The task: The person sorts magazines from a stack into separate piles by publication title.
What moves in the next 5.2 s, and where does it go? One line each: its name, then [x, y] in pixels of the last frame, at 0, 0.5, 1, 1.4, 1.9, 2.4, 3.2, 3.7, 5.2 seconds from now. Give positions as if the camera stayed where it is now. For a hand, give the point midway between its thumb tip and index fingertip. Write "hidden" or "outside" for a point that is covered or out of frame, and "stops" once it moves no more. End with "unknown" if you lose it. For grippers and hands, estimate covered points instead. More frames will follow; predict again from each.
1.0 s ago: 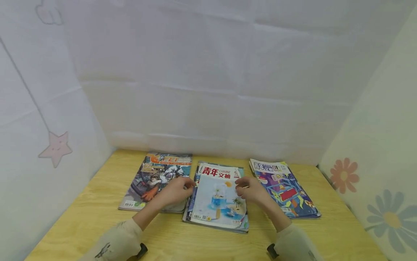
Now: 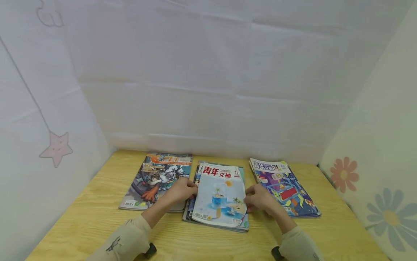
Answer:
white and pale blue magazine with red title: [220, 194] [222, 192] [222, 187] [223, 180] [231, 175] [252, 177] [280, 183] [282, 186] [283, 185]
left hand: [192, 191] [199, 187] [197, 182] [197, 176] [204, 173] [227, 176] [256, 184] [258, 187] [202, 180]
right hand: [239, 196] [240, 195] [239, 193] [239, 187] [248, 180] [270, 179] unknown

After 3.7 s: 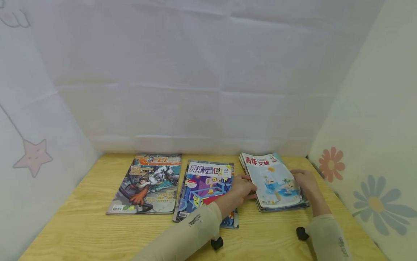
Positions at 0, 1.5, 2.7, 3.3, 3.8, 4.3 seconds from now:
purple illustrated magazine: [205, 192] [205, 192] [201, 194] [203, 194] [203, 188] [205, 170]
left hand: [249, 183] [192, 179] [184, 181] [187, 183] [186, 179] [186, 171]

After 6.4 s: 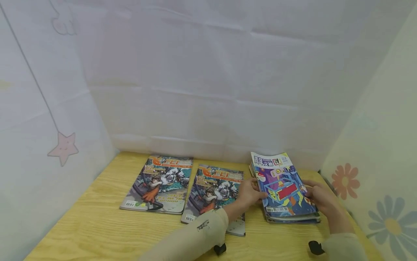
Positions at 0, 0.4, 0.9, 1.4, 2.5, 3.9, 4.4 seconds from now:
comic magazine with orange title: [216, 195] [216, 195] [216, 195] [216, 195] [216, 195] [210, 192] [205, 182]
left hand: [257, 186] [259, 189] [260, 191] [255, 186] [201, 175] [197, 178] [191, 170]
right hand: [297, 188] [298, 190] [302, 186] [292, 177] [244, 185] [241, 191] [240, 185]

